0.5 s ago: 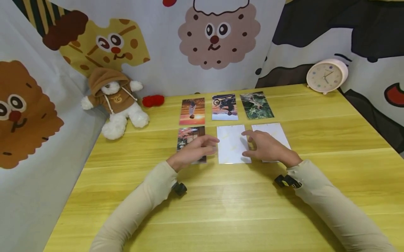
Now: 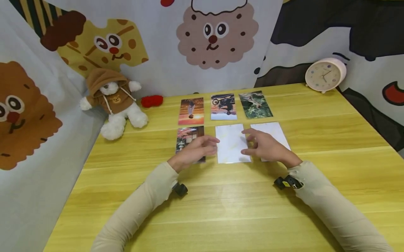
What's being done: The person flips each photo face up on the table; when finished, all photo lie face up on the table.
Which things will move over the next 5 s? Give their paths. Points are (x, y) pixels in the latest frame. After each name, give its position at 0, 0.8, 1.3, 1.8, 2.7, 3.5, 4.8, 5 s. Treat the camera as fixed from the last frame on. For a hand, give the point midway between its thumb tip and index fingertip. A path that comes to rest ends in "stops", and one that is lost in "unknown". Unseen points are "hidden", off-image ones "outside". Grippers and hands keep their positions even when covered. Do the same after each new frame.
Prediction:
photo of a person in a dark suit: (232, 143) (232, 143) (230, 142) (231, 143) (230, 140) (231, 128) (229, 138) (231, 142)
left hand: (219, 145) (219, 147) (218, 147) (216, 148) (215, 143) (210, 130) (215, 133) (217, 135)
right hand: (243, 142) (243, 152) (242, 151) (246, 149) (245, 142) (251, 123) (244, 130) (242, 135)

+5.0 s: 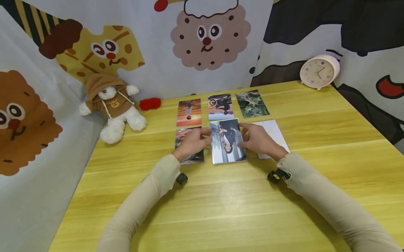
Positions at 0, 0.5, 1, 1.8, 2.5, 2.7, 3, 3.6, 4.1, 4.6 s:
left hand: (213, 134) (214, 136) (215, 136) (223, 132) (252, 138) (257, 139) (260, 140) (258, 139) (251, 134) (248, 128)
right hand: (239, 134) (238, 137) (236, 141) (239, 137) (275, 136) (284, 139) (283, 142) (283, 138) (283, 132) (290, 122)

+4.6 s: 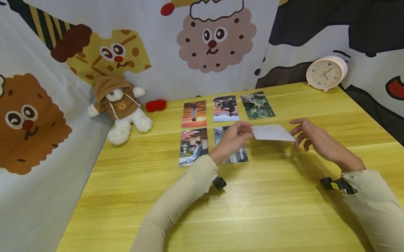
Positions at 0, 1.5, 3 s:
left hand: (254, 129) (257, 125) (262, 139)
right hand: (297, 124) (293, 117) (282, 138)

